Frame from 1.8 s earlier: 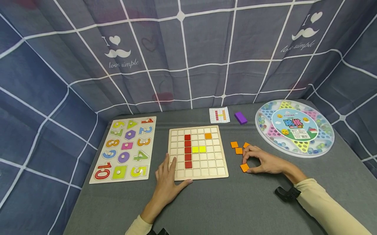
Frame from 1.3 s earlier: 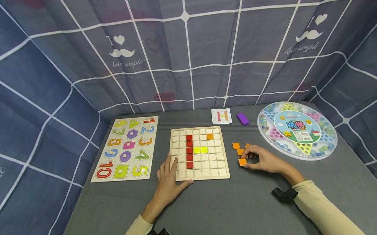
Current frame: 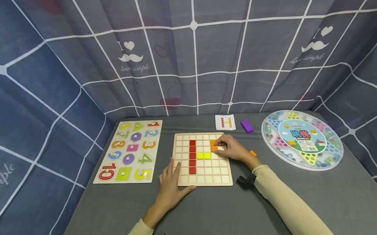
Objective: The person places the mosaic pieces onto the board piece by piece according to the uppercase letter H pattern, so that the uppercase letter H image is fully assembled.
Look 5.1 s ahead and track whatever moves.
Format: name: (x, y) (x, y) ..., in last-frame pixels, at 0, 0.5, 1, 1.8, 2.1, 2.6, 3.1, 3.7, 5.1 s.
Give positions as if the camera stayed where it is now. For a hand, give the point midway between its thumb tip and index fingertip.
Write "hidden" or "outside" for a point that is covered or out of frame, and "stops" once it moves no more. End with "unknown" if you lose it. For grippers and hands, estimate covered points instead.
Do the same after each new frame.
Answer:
right hand: (214, 151) (214, 151) (214, 151) (213, 151) (213, 151) (213, 151) (216, 148) (233, 155) (242, 164)

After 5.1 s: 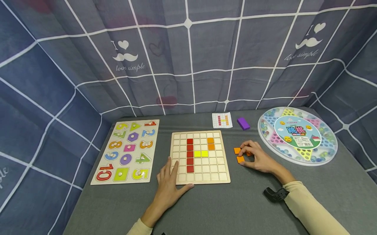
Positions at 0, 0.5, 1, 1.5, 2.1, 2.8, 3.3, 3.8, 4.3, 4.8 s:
orange square mosaic tile: (240, 159) (240, 159) (241, 159) (240, 159) (235, 156) (213, 153) stops
right hand: (239, 162) (240, 162) (239, 162) (240, 162) (234, 159) (211, 156) stops

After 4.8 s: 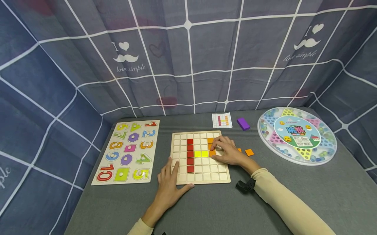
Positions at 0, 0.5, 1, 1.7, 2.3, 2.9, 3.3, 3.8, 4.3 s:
orange square mosaic tile: (239, 149) (239, 149) (239, 149) (239, 152) (238, 152) (238, 152) (238, 151) (237, 152) (224, 154)
right hand: (210, 156) (215, 152) (233, 152) (236, 153) (237, 154) (236, 154) (236, 154) (235, 154) (221, 157)

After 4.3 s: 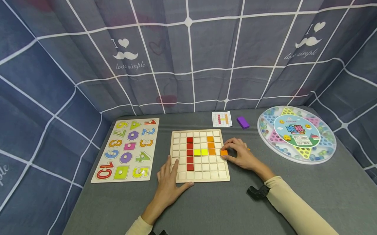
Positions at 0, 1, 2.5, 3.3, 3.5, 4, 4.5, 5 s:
orange square mosaic tile: (224, 153) (213, 158) stops
orange square mosaic tile: (249, 149) (249, 149) (249, 149) (245, 150) (243, 152) (241, 153) stops
right hand: (221, 155) (210, 161) (222, 157) (242, 151) (239, 152) (237, 154) stops

